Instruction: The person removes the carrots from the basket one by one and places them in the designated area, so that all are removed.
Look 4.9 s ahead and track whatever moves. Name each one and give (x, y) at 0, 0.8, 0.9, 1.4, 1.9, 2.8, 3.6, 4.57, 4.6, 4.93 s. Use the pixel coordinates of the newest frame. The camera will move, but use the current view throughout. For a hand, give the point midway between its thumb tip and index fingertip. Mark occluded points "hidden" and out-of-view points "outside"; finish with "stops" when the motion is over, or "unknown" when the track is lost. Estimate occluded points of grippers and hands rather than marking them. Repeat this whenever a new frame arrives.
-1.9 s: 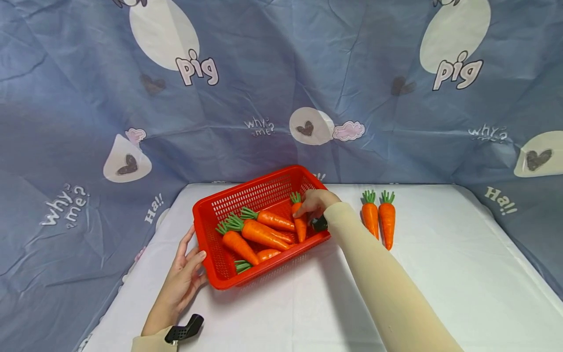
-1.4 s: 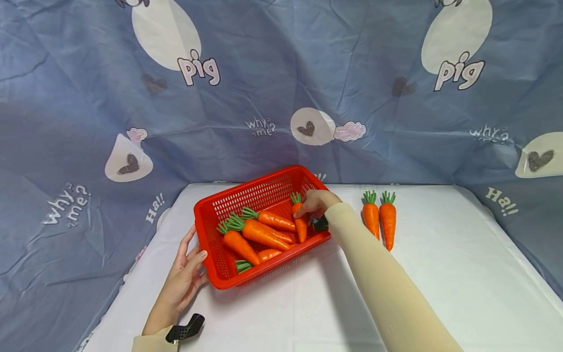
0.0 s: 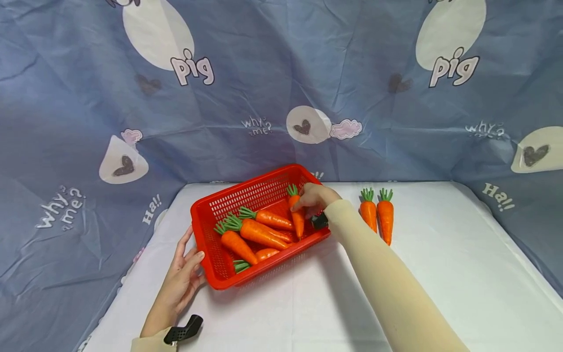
orange carrot with green top: (297, 215) (300, 209) (300, 209) (302, 205) (306, 203) (313, 212) (316, 212) (343, 208) (344, 208) (356, 208)
right hand: (290, 206) (291, 199) (291, 199) (292, 195) (296, 193) (304, 201) (308, 201) (333, 196) (334, 196) (347, 196)

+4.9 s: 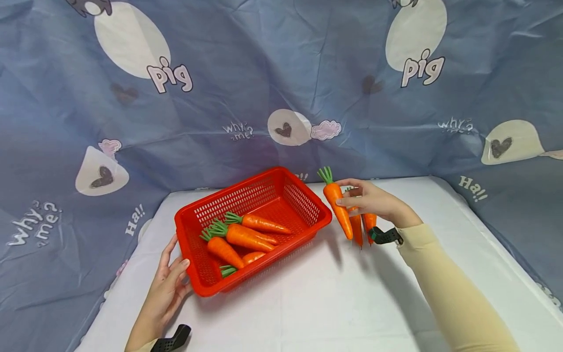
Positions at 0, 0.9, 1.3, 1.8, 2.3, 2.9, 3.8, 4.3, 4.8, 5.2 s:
orange carrot with green top: (339, 206) (374, 207) (383, 208) (391, 212) (392, 216) (388, 219) stops
right hand: (330, 195) (363, 196) (374, 197) (383, 200) (384, 206) stops

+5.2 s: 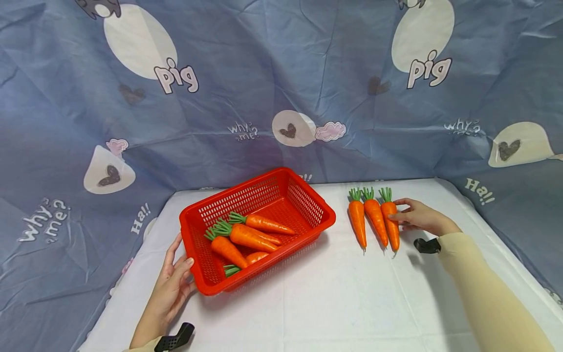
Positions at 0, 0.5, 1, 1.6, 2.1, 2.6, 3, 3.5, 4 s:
right hand: (386, 210) (388, 210) (386, 208) (390, 205) (386, 195) (361, 184) (334, 178) (295, 181) (267, 189)

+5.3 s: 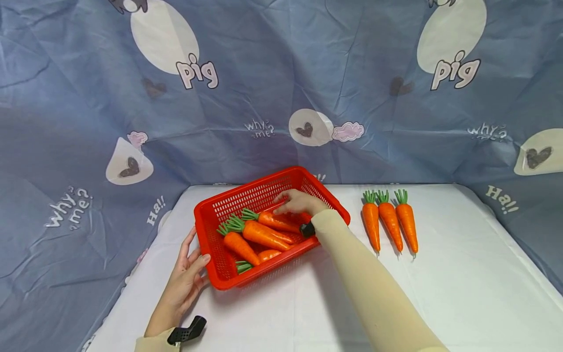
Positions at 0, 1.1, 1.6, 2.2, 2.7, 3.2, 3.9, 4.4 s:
orange carrot with green top: (275, 221) (275, 221) (276, 221) (276, 221) (277, 221) (276, 220) (277, 216) (279, 209)
right hand: (269, 209) (273, 220) (273, 223) (274, 224) (274, 223) (273, 222) (275, 217) (275, 210)

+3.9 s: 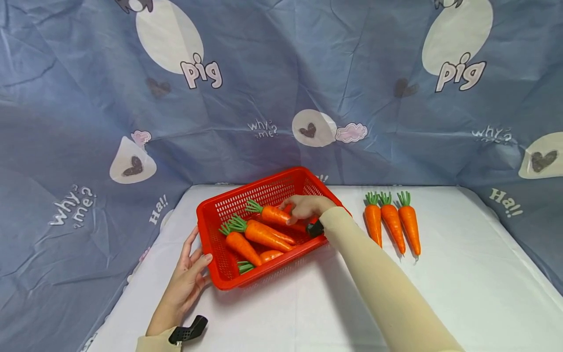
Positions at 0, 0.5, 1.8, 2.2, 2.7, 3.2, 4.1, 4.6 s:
orange carrot with green top: (280, 216) (281, 209) (305, 188) (318, 187) (335, 188) (350, 191) (377, 199) (393, 204)
right hand: (278, 218) (278, 211) (301, 191) (313, 189) (330, 188) (344, 191) (372, 198) (386, 201)

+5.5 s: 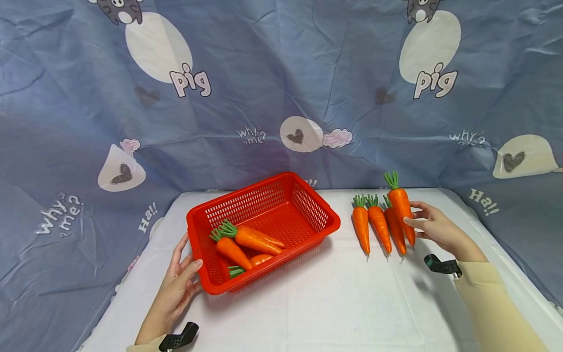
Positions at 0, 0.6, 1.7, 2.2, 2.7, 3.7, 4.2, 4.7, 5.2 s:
orange carrot with green top: (403, 212) (412, 218) (415, 229) stops
right hand: (398, 211) (409, 218) (414, 228) (412, 229) stops

